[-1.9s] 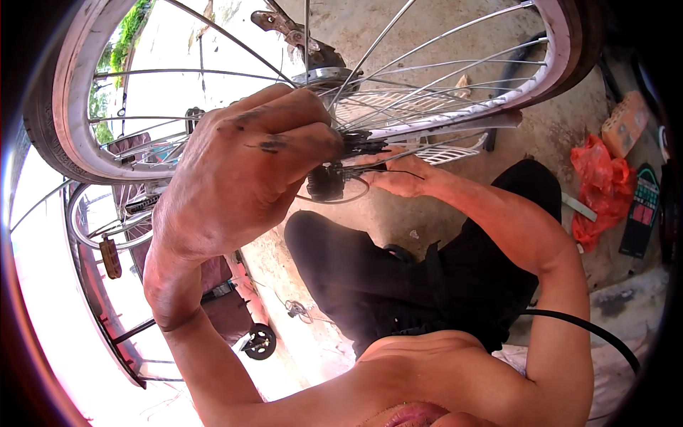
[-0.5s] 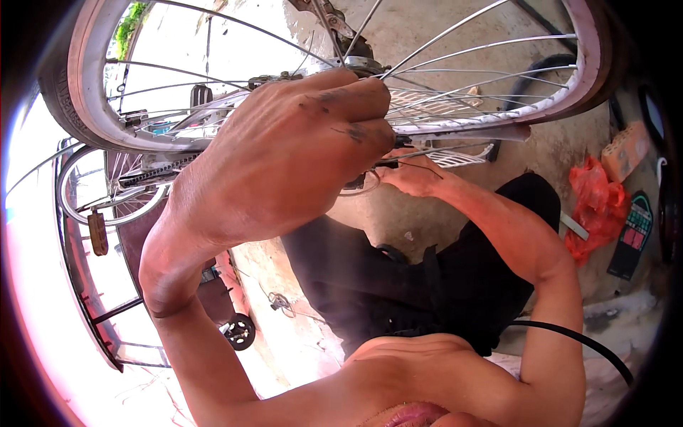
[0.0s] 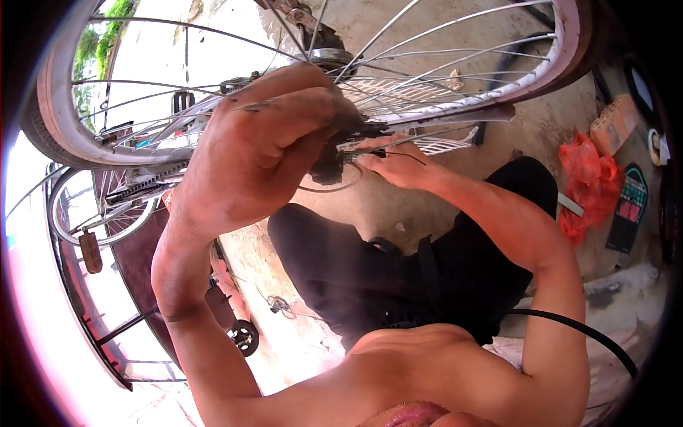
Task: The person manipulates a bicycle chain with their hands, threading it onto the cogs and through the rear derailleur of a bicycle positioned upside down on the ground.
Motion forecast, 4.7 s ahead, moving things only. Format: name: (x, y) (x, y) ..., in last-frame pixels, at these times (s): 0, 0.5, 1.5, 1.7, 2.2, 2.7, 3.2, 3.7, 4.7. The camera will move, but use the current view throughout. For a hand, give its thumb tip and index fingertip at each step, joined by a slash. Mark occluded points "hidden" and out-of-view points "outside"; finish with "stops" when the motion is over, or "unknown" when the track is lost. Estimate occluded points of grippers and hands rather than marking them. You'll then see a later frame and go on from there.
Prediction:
black bicycle chain: (361, 130) (358, 131) (249, 156) (223, 157) (229, 150) (236, 150) (226, 157) (232, 164) (249, 183)
left hand: (308, 129)/(345, 120) (308, 126)/(330, 116) (263, 218)/(255, 182) (303, 221)/(289, 200) (327, 216)/(320, 198) (348, 224)/(339, 205) (248, 201)/(236, 179) (264, 188)/(252, 182) (302, 189)/(302, 177)
right hand: (363, 159)/(355, 151) (375, 165)/(368, 153) (377, 144)/(384, 132) (377, 145)/(387, 134) (389, 149)/(390, 141) (397, 148)/(396, 142) (383, 148)/(385, 138) (387, 152)/(392, 129) (392, 150)/(393, 138)

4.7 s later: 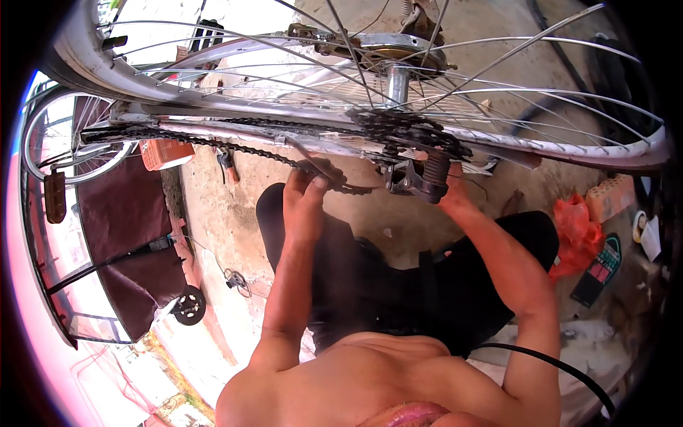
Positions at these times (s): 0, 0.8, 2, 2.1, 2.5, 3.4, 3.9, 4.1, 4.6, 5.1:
black bicycle chain: (256, 152) (268, 153) (360, 126) (378, 127) (395, 130) (421, 139) (426, 139) (425, 137) (416, 131) (396, 120)
left hand: (322, 177)/(321, 162) (367, 169)/(379, 167) (375, 160)/(401, 136) (372, 160)/(401, 136) (365, 171)/(397, 141) (366, 166)/(400, 137) (366, 164)/(406, 140) (365, 144)/(401, 142) (374, 163)/(414, 139) (383, 150)/(416, 149)
right hand: (416, 159)/(418, 148) (418, 158)/(420, 149) (450, 187)/(456, 169) (458, 171)/(464, 152) (446, 157)/(443, 138) (487, 174)/(490, 144) (496, 172)/(502, 136) (494, 172)/(497, 134) (515, 178)/(508, 121) (499, 180)/(489, 126)

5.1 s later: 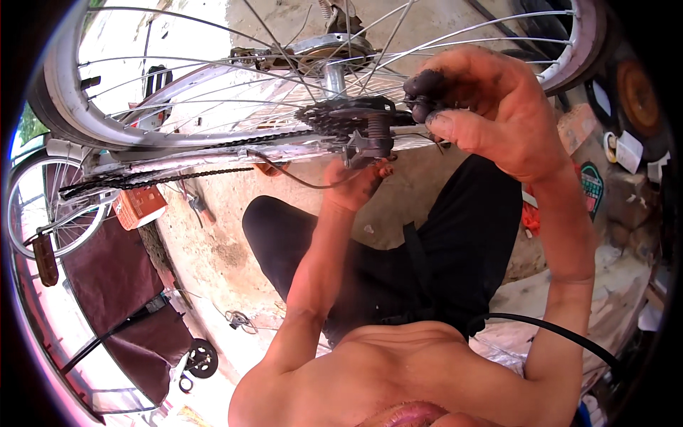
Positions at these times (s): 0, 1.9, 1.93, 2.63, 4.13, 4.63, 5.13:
black bicycle chain: (341, 110) (330, 115) (330, 115) (331, 105) (397, 90) (398, 99) (393, 109)
rear derailleur: (369, 138) (369, 138) (369, 138) (369, 138) (369, 138) (364, 135) (341, 147)
left hand: (340, 145)/(370, 136) (365, 165)/(381, 155) (365, 166)/(382, 156) (377, 261)/(385, 233) (384, 115)/(390, 77) (349, 132)/(344, 80) (314, 139)/(309, 101)
right hand: (439, 121)/(415, 80) (416, 116)/(392, 79) (415, 114)/(391, 76) (414, 108)/(393, 68) (412, 107)/(417, 74) (429, 111)/(429, 87) (416, 124)/(420, 104)

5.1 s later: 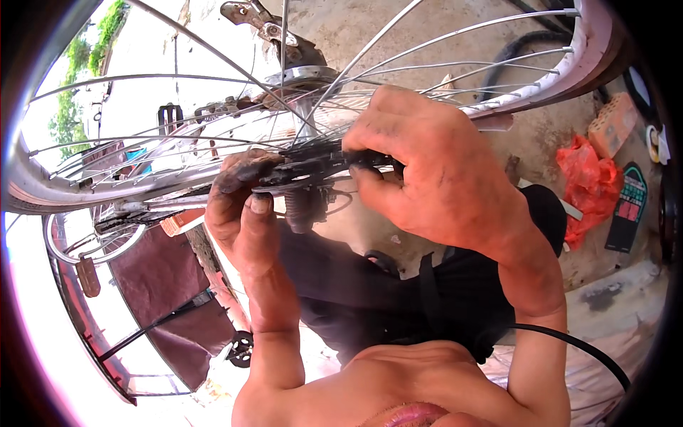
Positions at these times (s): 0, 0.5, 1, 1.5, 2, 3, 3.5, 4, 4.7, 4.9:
black bicycle chain: (336, 158) (324, 154) (320, 153) (326, 152) (325, 150) (328, 156) (334, 160) (339, 160) (352, 162) (351, 163)
left hand: (258, 203)/(254, 162) (267, 208)/(260, 164) (273, 200)/(262, 165) (281, 197)/(271, 165) (276, 199)/(271, 163) (301, 191)/(281, 148) (296, 186)/(318, 150) (295, 180)/(311, 153) (287, 186)/(290, 150) (285, 184)/(287, 147)
right hand: (372, 168)/(367, 147) (377, 164)/(359, 148) (371, 160)/(355, 141) (366, 163)/(363, 143) (354, 162)/(363, 149) (352, 167)/(356, 149) (351, 168)/(348, 151) (362, 176)/(346, 143) (360, 192)/(383, 166) (367, 181)/(375, 167)

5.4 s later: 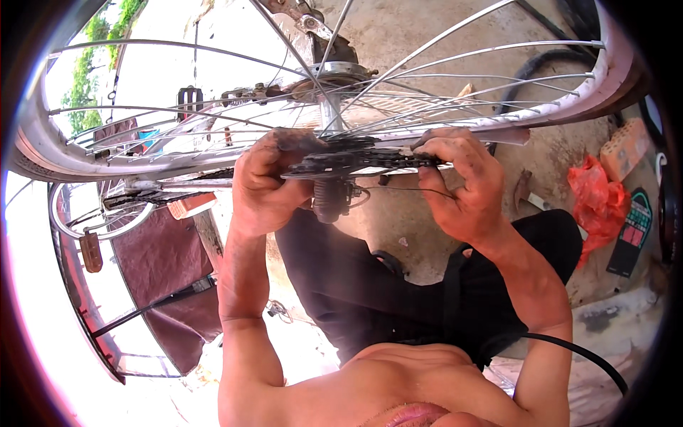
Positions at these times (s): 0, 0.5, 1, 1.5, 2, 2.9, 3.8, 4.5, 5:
black bicycle chain: (384, 160) (377, 156) (371, 153) (371, 155) (363, 153) (344, 156) (340, 152) (348, 149) (360, 141)
left hand: (307, 174)/(314, 142) (315, 177)/(315, 146) (303, 179)/(301, 147) (291, 172)/(285, 148) (280, 170)/(275, 146) (270, 175)/(267, 152) (288, 173)/(280, 156) (282, 166)/(280, 137) (297, 155)/(306, 137)
right hand: (427, 167)/(429, 151) (419, 156)/(421, 136) (413, 157)/(408, 133) (418, 168)/(404, 143) (413, 170)/(398, 140) (418, 161)/(412, 142) (416, 164)/(402, 138) (398, 162)/(395, 145) (396, 155)/(396, 144)

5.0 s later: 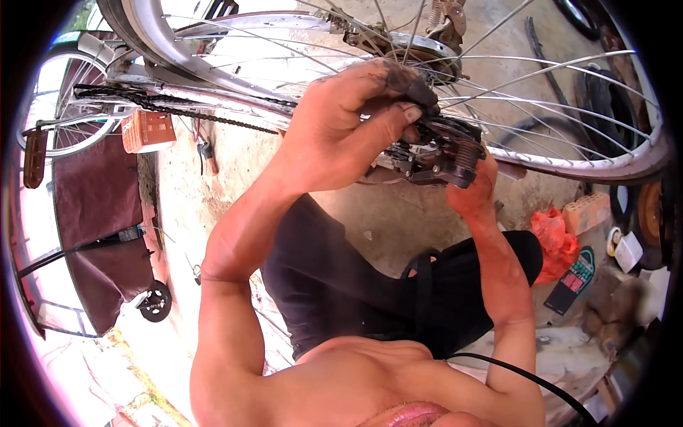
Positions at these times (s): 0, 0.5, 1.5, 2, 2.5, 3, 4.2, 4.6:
black bicycle chain: (438, 126) (448, 127) (412, 114) (423, 122) (423, 121) (417, 114) (404, 116) (435, 128)
left hand: (405, 111)/(418, 98) (417, 116)/(427, 106) (323, 80)/(329, 54) (325, 78)/(332, 51) (324, 68)/(329, 46) (306, 67)/(312, 41) (337, 78)/(349, 59) (355, 91)/(363, 66)
right hand: (442, 151)/(446, 141) (470, 155)/(473, 144) (470, 162)/(479, 144) (471, 167)/(484, 155) (472, 167)/(485, 155) (472, 168)/(483, 154) (481, 173)/(487, 154) (483, 182)/(495, 157)

